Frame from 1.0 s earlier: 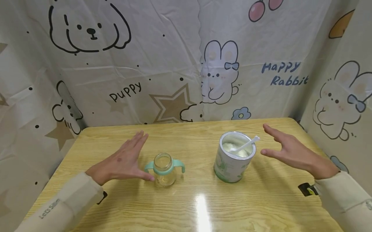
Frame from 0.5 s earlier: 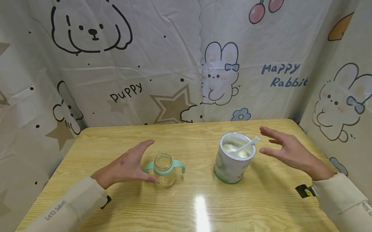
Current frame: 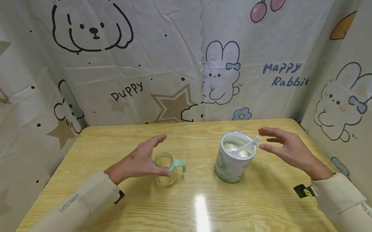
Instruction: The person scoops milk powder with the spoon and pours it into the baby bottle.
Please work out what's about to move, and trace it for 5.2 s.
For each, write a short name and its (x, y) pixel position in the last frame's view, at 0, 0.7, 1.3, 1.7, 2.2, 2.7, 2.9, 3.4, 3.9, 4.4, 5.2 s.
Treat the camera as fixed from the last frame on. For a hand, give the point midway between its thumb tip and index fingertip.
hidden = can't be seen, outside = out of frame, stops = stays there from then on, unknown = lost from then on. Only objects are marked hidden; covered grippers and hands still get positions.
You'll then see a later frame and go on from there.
left hand: (169, 152) (187, 149) (199, 150) (204, 152) (213, 153) (219, 155) (221, 155) (226, 157) (225, 155) (224, 154) (225, 151)

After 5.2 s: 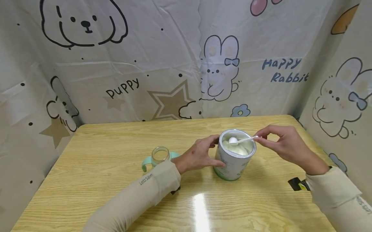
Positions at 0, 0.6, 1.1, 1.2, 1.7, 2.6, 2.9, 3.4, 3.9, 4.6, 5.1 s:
white plastic measuring spoon: (243, 140) (241, 145) (242, 149) (242, 149) (241, 144) (244, 139) (246, 136) (246, 134) (245, 134) (241, 129) (237, 129)
left hand: (224, 150) (226, 150) (226, 149) (226, 150) (226, 150) (225, 150) (223, 150) (217, 149) (210, 148) (198, 144) (187, 141)
right hand: (254, 139) (252, 145) (248, 145) (248, 144) (251, 135) (257, 135) (259, 131) (259, 129) (259, 128) (255, 124) (251, 124)

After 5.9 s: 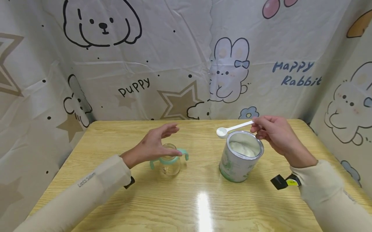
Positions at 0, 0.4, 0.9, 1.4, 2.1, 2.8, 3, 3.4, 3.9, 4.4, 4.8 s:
white plastic measuring spoon: (235, 127) (229, 127) (221, 127) (214, 128) (199, 131) (188, 132) (185, 133) (180, 137) (177, 143) (177, 143) (175, 146)
left hand: (180, 138) (173, 143) (171, 147) (171, 151) (169, 150) stops
right hand: (249, 123) (243, 123) (235, 123) (229, 124) (214, 126) (203, 127) (200, 129) (195, 132) (188, 138) (185, 141) (185, 144)

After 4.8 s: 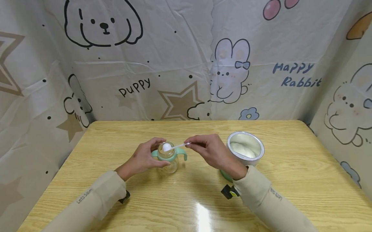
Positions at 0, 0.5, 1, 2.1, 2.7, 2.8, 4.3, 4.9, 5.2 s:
white plastic measuring spoon: (176, 146) (177, 144) (179, 141) (205, 130) (223, 131) (226, 130) (254, 136) (256, 144) (255, 145)
left hand: (169, 151) (169, 151) (170, 151) (178, 142) (191, 141) (193, 141) (224, 147) (233, 147) (236, 147)
right hand: (185, 144) (186, 143) (190, 136) (218, 125) (237, 122) (240, 123) (267, 128) (264, 133) (258, 137)

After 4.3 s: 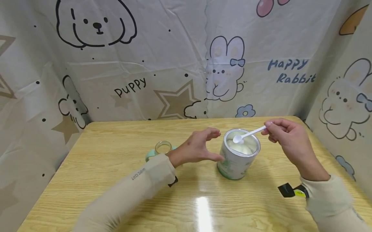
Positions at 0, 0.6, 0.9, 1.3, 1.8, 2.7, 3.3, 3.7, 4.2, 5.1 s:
white plastic measuring spoon: (250, 133) (252, 141) (251, 142) (245, 142) (237, 139) (236, 141) (241, 138) (247, 136) (250, 138) (247, 129)
left hand: (221, 145) (229, 144) stops
right hand: (262, 125) (260, 130) (254, 134) (246, 133) (238, 134) (238, 134) (249, 129) (259, 128) (263, 130) (260, 124)

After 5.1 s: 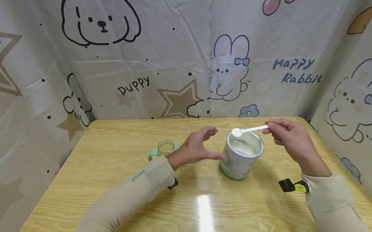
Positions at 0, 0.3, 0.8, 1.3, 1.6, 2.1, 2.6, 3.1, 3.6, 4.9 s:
white plastic measuring spoon: (251, 130) (246, 129) (239, 128) (233, 125) (228, 125) (224, 125) (217, 124) (207, 126) (200, 128) (178, 134)
left hand: (219, 141) (214, 141) (206, 140) (197, 139) (193, 138) (183, 135) (175, 138) (172, 141) (170, 146) (169, 150)
right hand: (264, 124) (260, 123) (253, 122) (247, 119) (243, 119) (239, 118) (231, 118) (222, 120) (214, 122) (191, 129)

